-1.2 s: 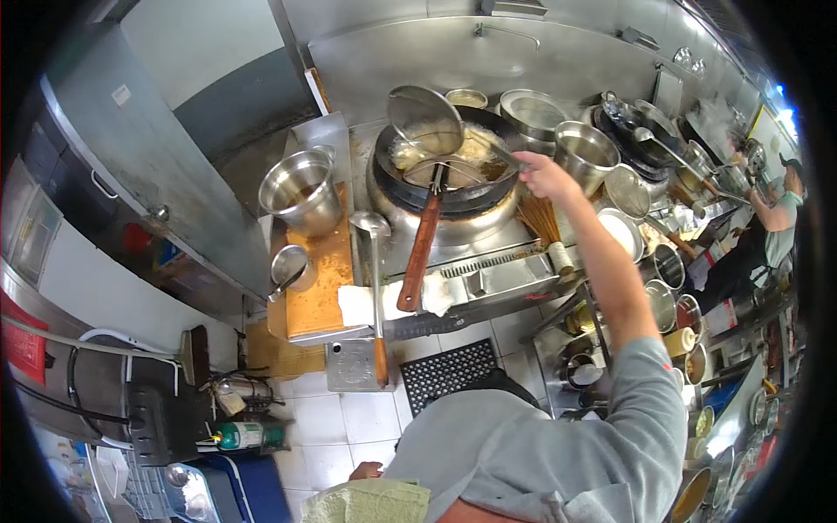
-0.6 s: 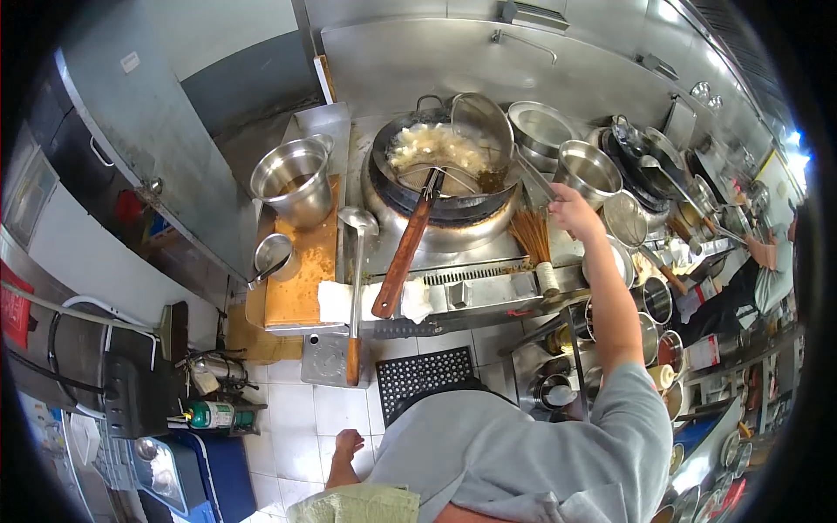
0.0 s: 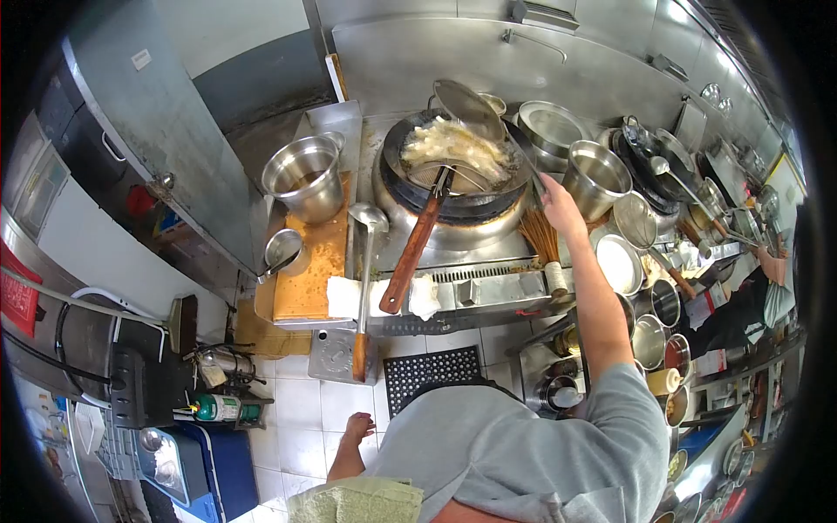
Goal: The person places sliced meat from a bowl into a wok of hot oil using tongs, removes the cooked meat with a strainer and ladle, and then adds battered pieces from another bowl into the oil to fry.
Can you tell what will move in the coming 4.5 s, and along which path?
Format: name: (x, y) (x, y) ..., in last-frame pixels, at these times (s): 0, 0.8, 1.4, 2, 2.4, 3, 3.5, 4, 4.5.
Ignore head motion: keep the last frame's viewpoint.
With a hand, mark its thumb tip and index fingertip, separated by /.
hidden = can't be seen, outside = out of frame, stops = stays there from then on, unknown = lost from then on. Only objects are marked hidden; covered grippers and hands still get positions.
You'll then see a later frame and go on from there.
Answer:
round metal mesh skimmer: (472, 111) (452, 108) (463, 141) (514, 118) (496, 130) (488, 105) (454, 95) (485, 116) (463, 92)
left hand: (368, 417)/(371, 415) (376, 432)/(379, 430) (378, 433)/(380, 431) (376, 445)/(378, 443) (376, 440)/(378, 439) (371, 424)/(373, 423) (376, 427)/(378, 427) (365, 436)/(369, 437) (356, 411)/(359, 409)
right hand: (549, 199)/(543, 175) (536, 177)/(525, 151) (575, 207)/(562, 182) (566, 185)/(562, 176) (559, 195)/(552, 186) (597, 192)/(590, 171) (552, 190)/(545, 163) (604, 223)/(594, 191) (553, 197)/(546, 166)

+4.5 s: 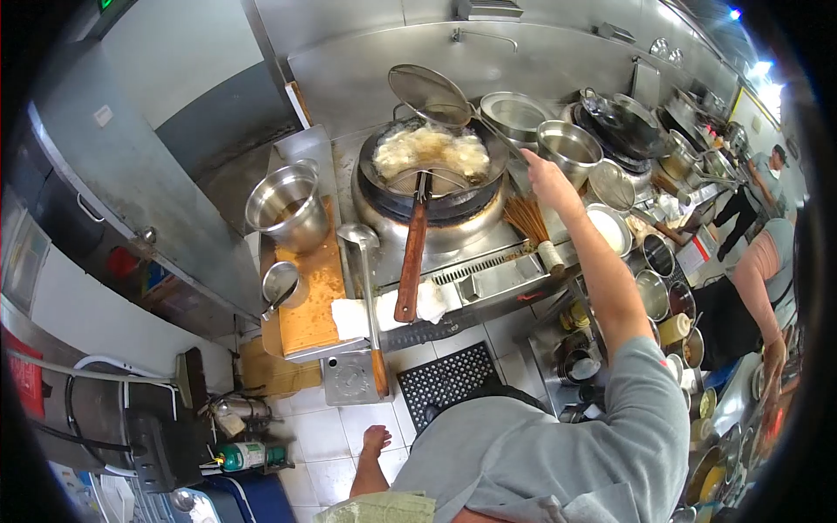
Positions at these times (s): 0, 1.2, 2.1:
round metal mesh skimmer: (432, 95) (460, 106) (467, 75)
left hand: (385, 428)/(386, 426) (400, 443)/(402, 443) (403, 436)/(404, 435)
right hand: (535, 178)/(523, 152) (557, 153)/(543, 137) (549, 153)/(542, 130)

